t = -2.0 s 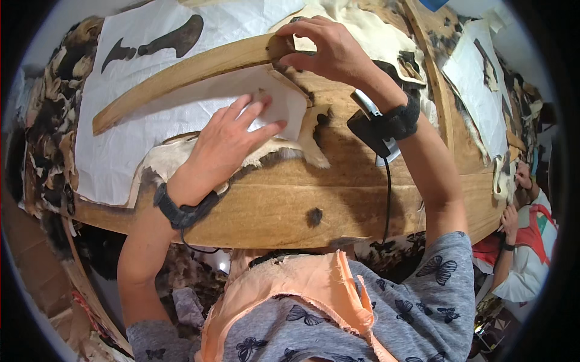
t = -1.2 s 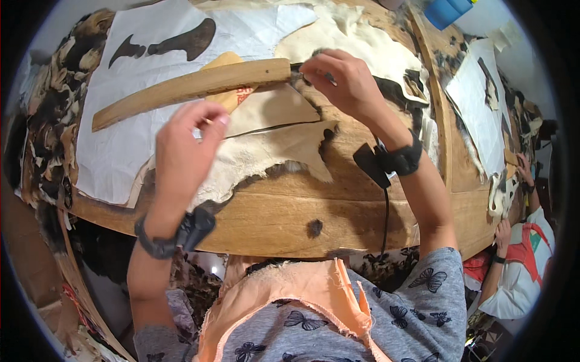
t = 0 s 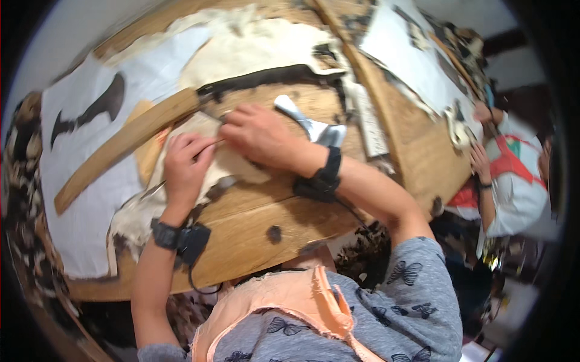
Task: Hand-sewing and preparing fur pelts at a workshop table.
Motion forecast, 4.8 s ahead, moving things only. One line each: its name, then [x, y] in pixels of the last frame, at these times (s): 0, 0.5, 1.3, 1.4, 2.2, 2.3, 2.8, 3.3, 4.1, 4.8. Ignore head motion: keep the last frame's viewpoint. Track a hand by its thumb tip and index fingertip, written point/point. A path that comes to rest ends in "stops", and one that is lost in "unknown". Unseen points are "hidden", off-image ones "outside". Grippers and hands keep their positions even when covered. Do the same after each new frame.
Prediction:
small cream fur pelt piece: [207, 172] [206, 171] [205, 181] [204, 181] [204, 182] [203, 182] [204, 181] [161, 200] [206, 181] [202, 182]
sewing needle with white thread: hidden [392, 150] [232, 136] [229, 137] [219, 142] [219, 142] [224, 143] [216, 137] [253, 147] [231, 202]
left hand: [210, 148]/[210, 141] [206, 147]/[207, 140] [215, 148]/[216, 140] [214, 148]/[215, 140] [212, 150]/[212, 142] [212, 150]/[212, 141] [212, 150]/[213, 141] [211, 149]/[209, 146] [214, 151]/[222, 139] [212, 146]/[217, 137]
right hand: [235, 143]/[234, 136] [393, 144]/[395, 138] [245, 128]/[242, 126] [239, 126]/[235, 124] [227, 136]/[223, 122] [226, 139]/[223, 122] [229, 145]/[225, 126] [229, 148]/[211, 133] [265, 179]/[251, 179] [244, 203]/[240, 201]

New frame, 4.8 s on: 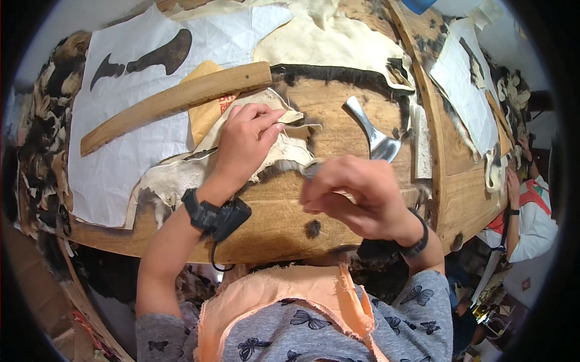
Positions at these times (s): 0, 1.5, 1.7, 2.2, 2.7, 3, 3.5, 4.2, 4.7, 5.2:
small cream fur pelt piece: [263, 158] [270, 155] [222, 166] [273, 155] [268, 159] [267, 155] [234, 170] [233, 169] [234, 165] [230, 170]
sewing needle with white thread: [304, 186] [312, 193] [293, 154] [324, 148] [366, 155] [419, 182] [258, 129] [247, 134] [253, 128] [250, 135]
left hand: [277, 125]/[285, 118] [274, 117]/[270, 116] [299, 160]/[299, 151] [278, 117]/[275, 117] [306, 133]/[306, 132] [308, 118]/[304, 126] [228, 141]/[226, 128] [241, 144]/[241, 137] [240, 138]/[241, 135] [237, 143]/[241, 137]
right hand: [315, 190]/[315, 187] [333, 241]/[332, 240] [300, 143]/[300, 137] [354, 159]/[352, 152] [410, 169]/[407, 161] [446, 182]/[447, 167] [273, 130]/[261, 124] [258, 136]/[251, 125] [262, 122]/[260, 118] [252, 137]/[246, 112]

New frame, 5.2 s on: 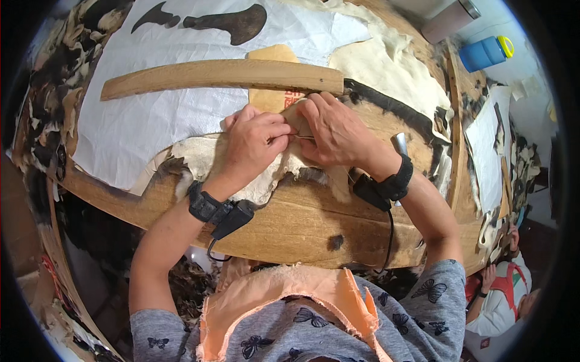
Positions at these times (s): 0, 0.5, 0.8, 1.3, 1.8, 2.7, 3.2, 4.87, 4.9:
small cream fur pelt piece: [275, 166] [272, 168] [274, 168] [279, 167] [283, 174] [280, 165] [283, 165] [290, 162] [290, 162]
sewing needle with white thread: [301, 137] [289, 134] [291, 157] [305, 185] [299, 174] [293, 196] [301, 139] [346, 140] [346, 140]
left hand: [284, 139]/[288, 135] [281, 140]/[288, 131] [285, 138]/[289, 133] [287, 139]/[294, 134] [292, 148]/[300, 141] [290, 129]/[285, 128] [293, 136]/[293, 125] [321, 137]/[313, 145] [321, 137]/[312, 144]
right hand: [302, 139]/[305, 112] [308, 149]/[301, 132] [307, 182]/[298, 173] [312, 238]/[304, 224] [312, 164]/[318, 155] [330, 220]/[320, 217] [316, 158]/[312, 153] [382, 137]/[374, 139] [380, 139]/[372, 142]

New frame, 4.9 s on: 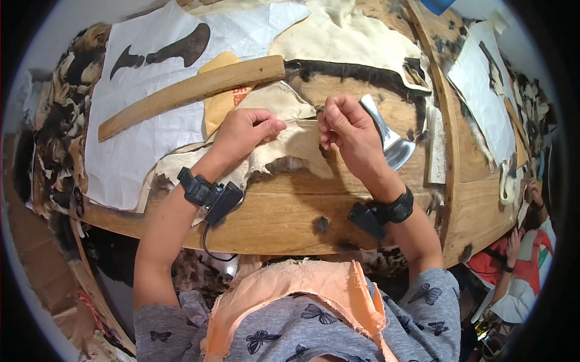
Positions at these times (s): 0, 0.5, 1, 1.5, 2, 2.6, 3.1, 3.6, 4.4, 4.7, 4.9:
small cream fur pelt piece: [256, 154] [262, 153] [226, 154] stops
sewing needle with white thread: [304, 119] [307, 118] [272, 174] [162, 223] [138, 274] hidden hidden hidden hidden hidden hidden
long white thread: hidden hidden hidden hidden hidden hidden hidden hidden [113, 238] [117, 260] [126, 281]
left hand: [282, 123]/[278, 133] [284, 125]/[273, 134] [269, 181]/[277, 180] [133, 240]/[125, 231] [141, 282]/[137, 278] [137, 307]/[135, 305] [132, 301]/[131, 300] [114, 282]/[113, 282] [124, 283]/[122, 281] [135, 283]/[135, 279] [150, 321]/[151, 319]
right hand: [331, 106]/[325, 112] [333, 113]/[326, 122] [278, 169]/[277, 167] [158, 221]/[161, 221] [143, 271]/[126, 261] [104, 224]/[105, 218] [106, 217]/[105, 211] [99, 207]/[100, 206] [124, 246]/[123, 247] [133, 254]/[134, 255] [127, 222]/[127, 220]

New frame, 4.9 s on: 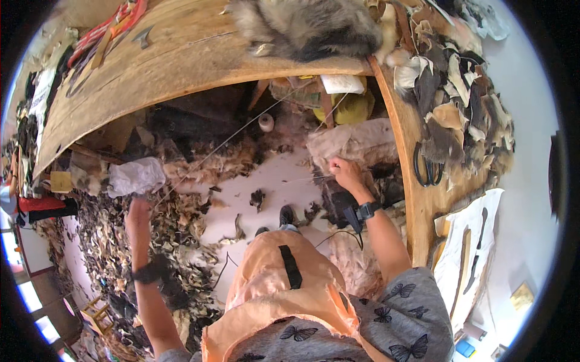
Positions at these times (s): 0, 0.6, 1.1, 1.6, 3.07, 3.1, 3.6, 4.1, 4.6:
sewing needle with white thread: hidden hidden hidden hidden [386, 321] [386, 321] [381, 329] [385, 334] [395, 335]
long white thread: [213, 152] [238, 189] [296, 211] [322, 240] [380, 332] [380, 332] [380, 333] [385, 339] [396, 340]
left hand: [144, 206]/[146, 202] [130, 295]/[132, 296] [226, 200]/[231, 199] [331, 275]/[336, 269] [386, 326]/[379, 322] [386, 326]/[379, 322] [384, 330]/[381, 325] [389, 335]/[376, 334] [391, 336]/[397, 333]
right hand: [328, 169]/[329, 167] [292, 107]/[286, 108] [295, 230]/[291, 227] [345, 290]/[332, 290] [379, 336]/[377, 335] [379, 337]/[377, 335] [379, 337]/[378, 336] [381, 342]/[387, 340] [393, 343]/[399, 343]

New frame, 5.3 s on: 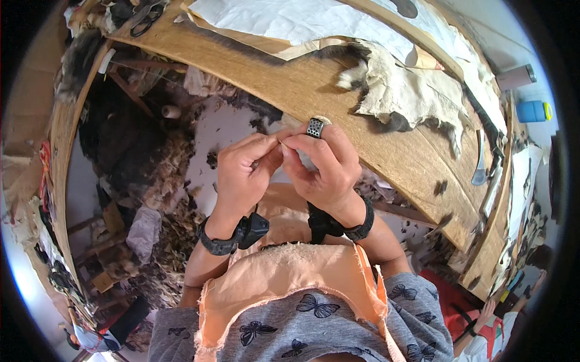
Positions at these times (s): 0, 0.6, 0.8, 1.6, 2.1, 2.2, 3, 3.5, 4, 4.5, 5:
sewing needle with white thread: [279, 142] [284, 141] [285, 141] [288, 143] [287, 143] [290, 142] [293, 138] [293, 139] [292, 145] [292, 147] [294, 133]
long white thread: [282, 145] [287, 144] [288, 143] [291, 145] [291, 146] [294, 144] [297, 140] [297, 141] [295, 146] [295, 149] [297, 134]
left hand: [280, 149]/[290, 130] [283, 150]/[295, 130] [285, 149]/[299, 129] [283, 150]/[296, 132] [285, 151]/[298, 134] [286, 150]/[299, 133] [291, 145]/[305, 127] [288, 148]/[304, 129] [286, 154]/[302, 133] [287, 156]/[305, 133] [286, 147]/[299, 136]
right hand: [291, 144]/[294, 139] [294, 142]/[299, 139] [294, 142]/[301, 139] [299, 146]/[303, 141] [299, 145]/[305, 141] [300, 144]/[306, 139] [304, 142]/[311, 135] [305, 143]/[310, 138] [302, 147]/[308, 142] [301, 148]/[309, 144] [307, 137]/[309, 131]

